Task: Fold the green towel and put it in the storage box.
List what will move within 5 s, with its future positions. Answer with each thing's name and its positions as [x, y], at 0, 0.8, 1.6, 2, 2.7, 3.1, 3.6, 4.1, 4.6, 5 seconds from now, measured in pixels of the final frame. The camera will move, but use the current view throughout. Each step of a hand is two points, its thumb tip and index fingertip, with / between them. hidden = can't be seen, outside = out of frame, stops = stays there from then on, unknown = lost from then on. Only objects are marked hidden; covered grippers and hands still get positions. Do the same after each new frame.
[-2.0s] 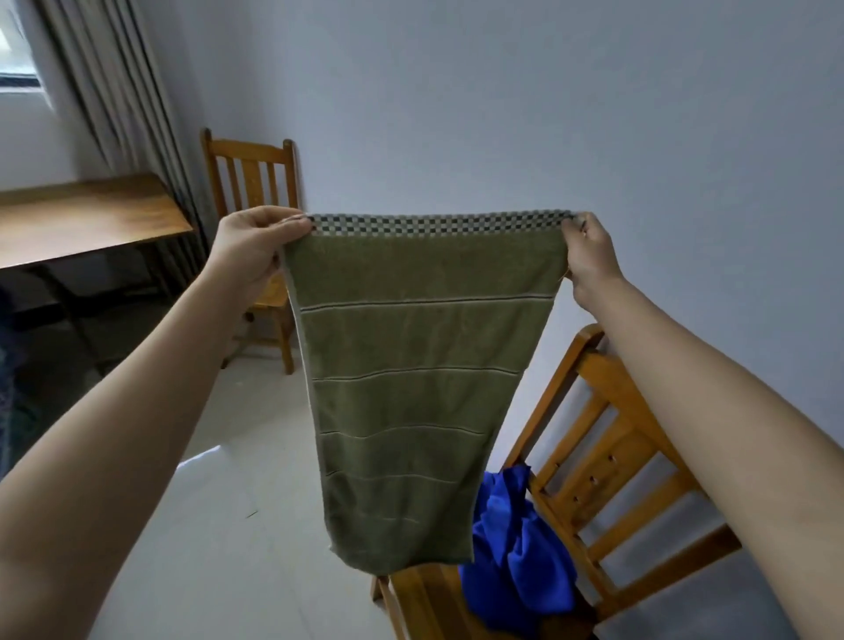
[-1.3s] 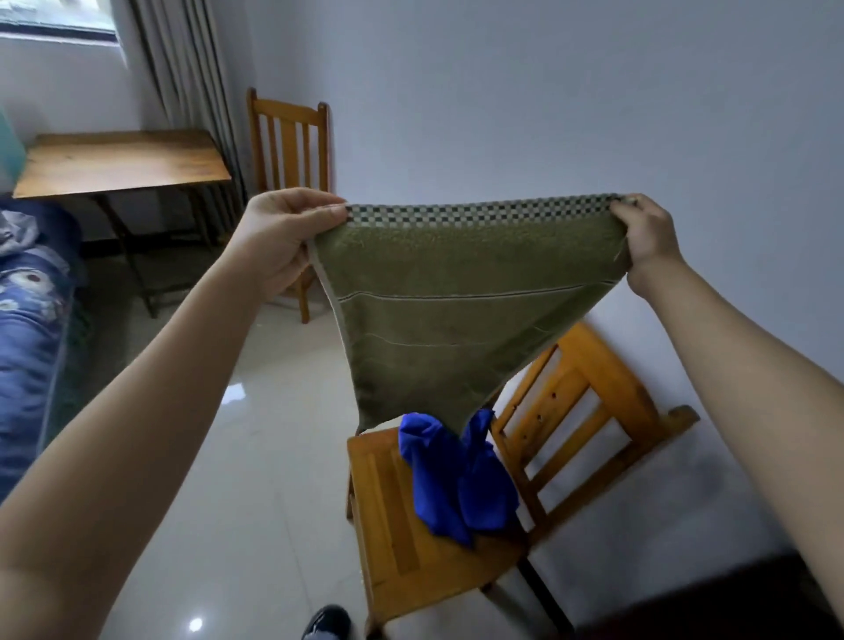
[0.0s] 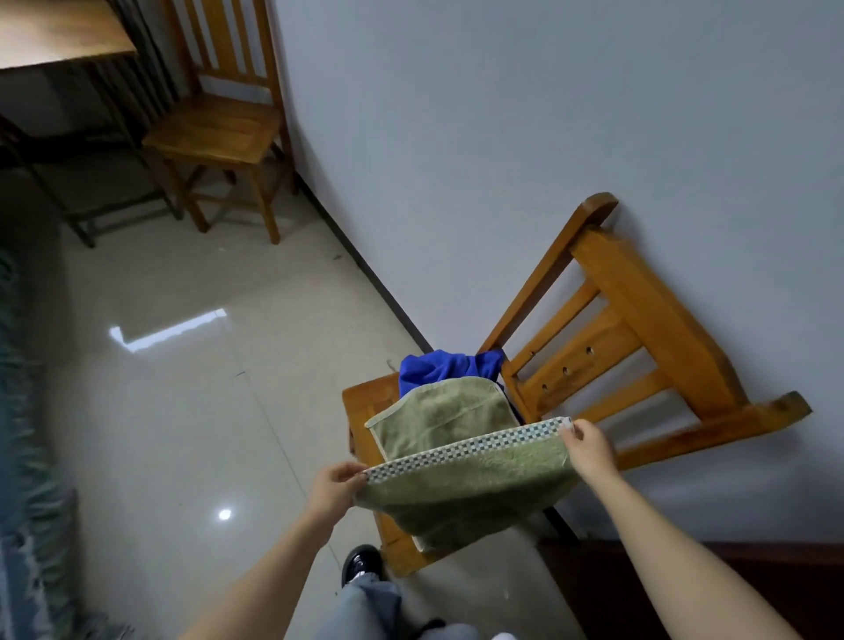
green striped towel: [462, 475] [450, 448] [441, 458] [443, 455] [443, 441] [448, 397] [442, 368] [432, 329] [417, 329] [433, 352]
left hand: [365, 475]/[373, 476] [357, 413]/[358, 414] [372, 420]/[374, 422] [378, 435]/[378, 440] [362, 419]/[365, 418] [351, 389]/[355, 388] [309, 335]/[321, 316] [303, 281]/[308, 277] [298, 260]/[303, 260] [306, 372]/[314, 371]
right hand: [562, 425]/[561, 439] [493, 366]/[492, 373] [458, 409]/[457, 410] [457, 391]/[455, 394] [488, 371]/[485, 370] [527, 344]/[525, 346] [562, 307]/[559, 295] [566, 279]/[563, 267] [536, 255]/[534, 247] [539, 319]/[535, 317]

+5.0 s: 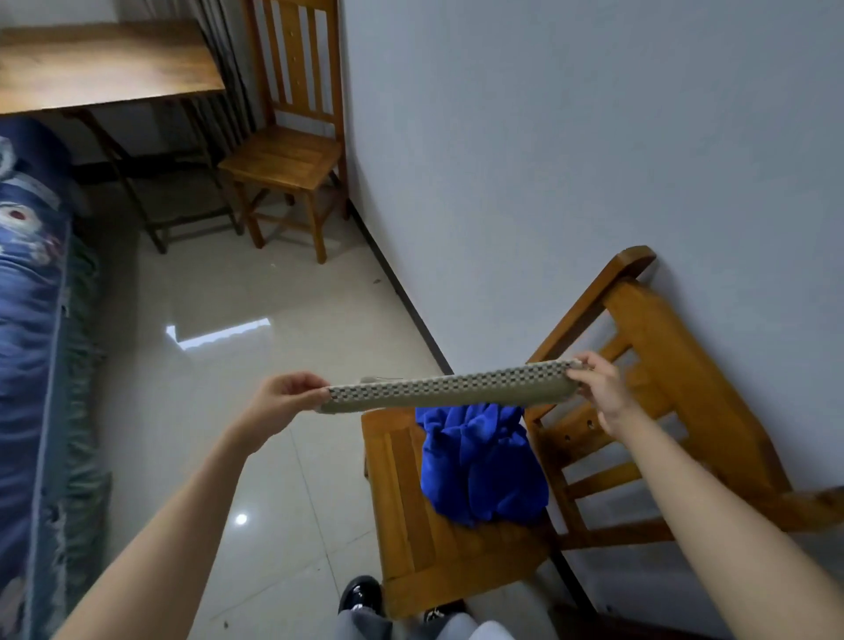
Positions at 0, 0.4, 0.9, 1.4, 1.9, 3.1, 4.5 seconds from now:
green striped towel: [451, 391] [450, 482] [447, 468] [447, 488] [445, 489] [445, 487] [440, 471]
left hand: [325, 396]/[332, 396] [353, 528]/[357, 529] [361, 486]/[370, 489] [372, 507]/[371, 510] [378, 463]/[385, 480] [382, 499]/[380, 489] [404, 498]/[401, 463]
right hand: [566, 370]/[562, 367] [547, 510]/[545, 505] [529, 462]/[525, 459] [513, 466]/[516, 456] [430, 458]/[422, 431] [492, 478]/[497, 455] [476, 446]/[473, 431]

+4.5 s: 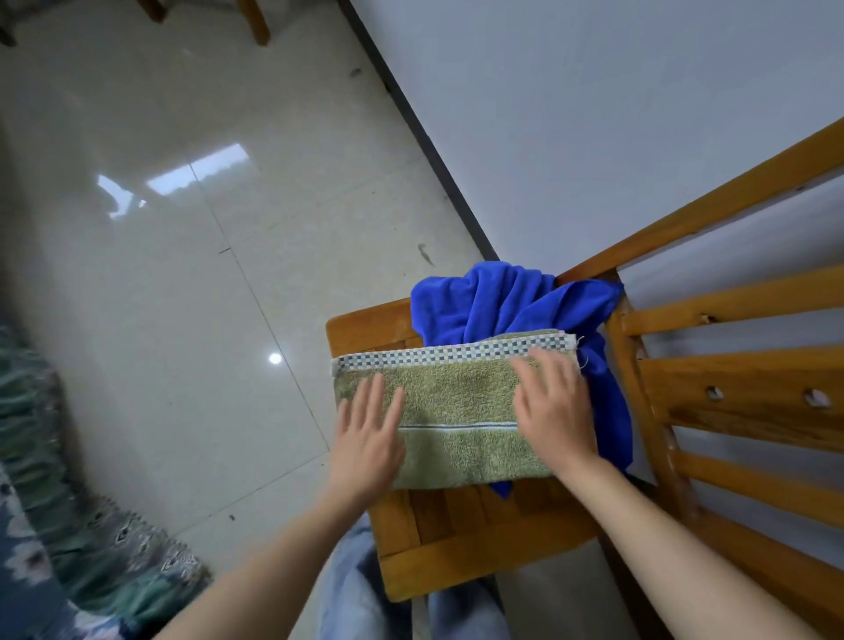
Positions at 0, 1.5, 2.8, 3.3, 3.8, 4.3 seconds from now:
green striped towel: [455, 416] [410, 417] [398, 430] [403, 420] [400, 429] [406, 487]
left hand: [400, 449]/[393, 393] [364, 450]/[374, 418] [389, 447]/[373, 388] [382, 501]/[396, 466] [376, 523]/[389, 479] [350, 570]/[361, 514]
right hand: [520, 381]/[515, 354] [400, 444]/[413, 446] [412, 440]/[419, 380] [445, 478]/[426, 459] [443, 489]/[422, 458] [481, 492]/[446, 482]

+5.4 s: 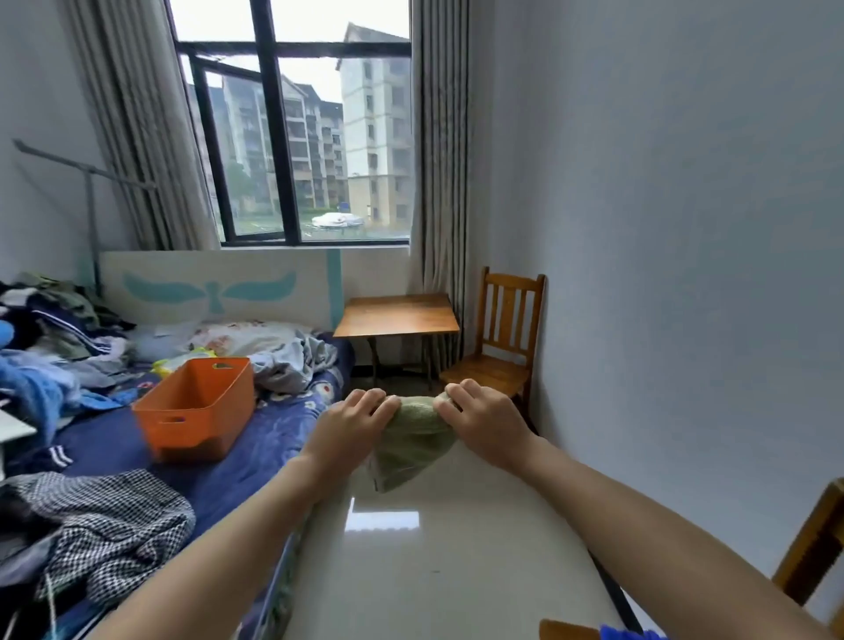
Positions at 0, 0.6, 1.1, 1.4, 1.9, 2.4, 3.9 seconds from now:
green striped towel: [414, 435] [328, 428] [347, 378] [320, 380] [302, 377] [305, 357] [218, 375]
left hand: [377, 418]/[392, 396] [289, 415]/[299, 392] [329, 360]/[331, 348] [301, 366]/[304, 351] [285, 389]/[285, 358] [285, 352]/[291, 341] [201, 365]/[198, 366]
right hand: [447, 404]/[439, 396] [351, 387]/[342, 384] [368, 341]/[361, 338] [337, 346]/[333, 345] [315, 358]/[304, 345] [322, 339]/[313, 332] [218, 351]/[210, 353]

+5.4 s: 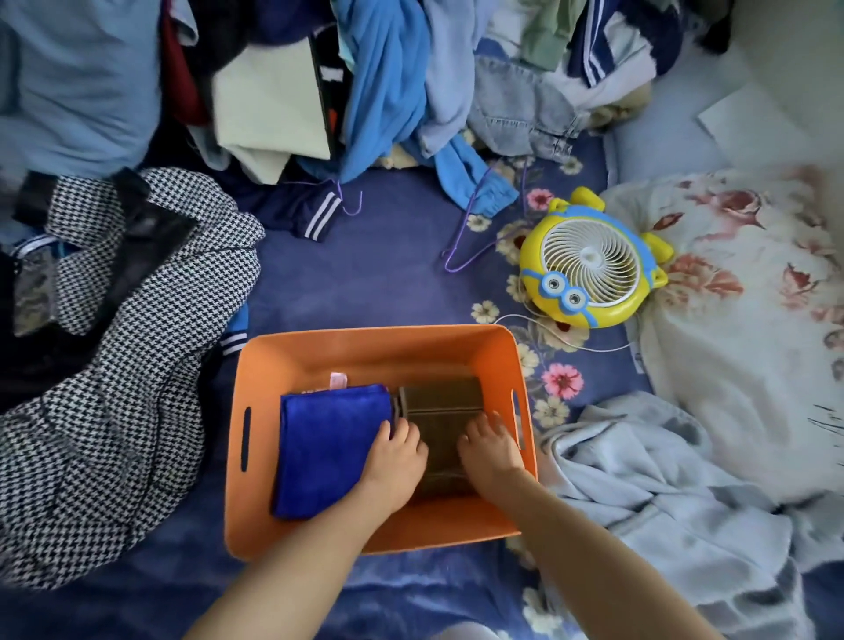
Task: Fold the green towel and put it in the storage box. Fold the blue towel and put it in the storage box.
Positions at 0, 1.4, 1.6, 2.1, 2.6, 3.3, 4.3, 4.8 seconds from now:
green striped towel: [442, 433] outside hidden hidden hidden hidden hidden hidden
left hand: [412, 453]/[421, 426] outside outside unknown
right hand: [467, 443]/[461, 423] [498, 594]/[505, 583] outside unknown

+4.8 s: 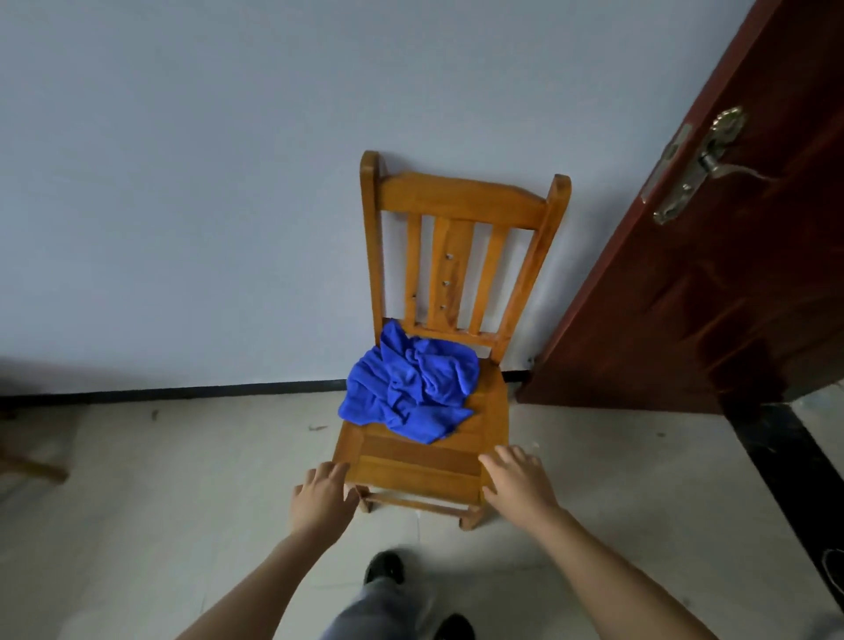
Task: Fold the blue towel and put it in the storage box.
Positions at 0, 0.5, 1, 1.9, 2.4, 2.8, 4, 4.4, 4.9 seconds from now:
blue towel: [406, 387] [406, 387] [406, 387] [398, 407] [405, 393] [386, 342] [460, 333] [458, 342] [465, 352]
left hand: [357, 481]/[347, 456] [342, 435]/[336, 419] [378, 426]/[372, 402] [374, 449]/[374, 447] [362, 396]/[362, 397] [325, 307]/[343, 305] [487, 253]/[468, 258] [441, 357]/[442, 353] [453, 367]/[442, 351]
right hand: [482, 481]/[478, 451] [441, 425]/[436, 405] [429, 456]/[432, 426] [465, 460]/[458, 437] [473, 384]/[468, 379] [467, 285]/[463, 280] [467, 224]/[469, 235] [502, 252]/[499, 265] [521, 255]/[522, 268]

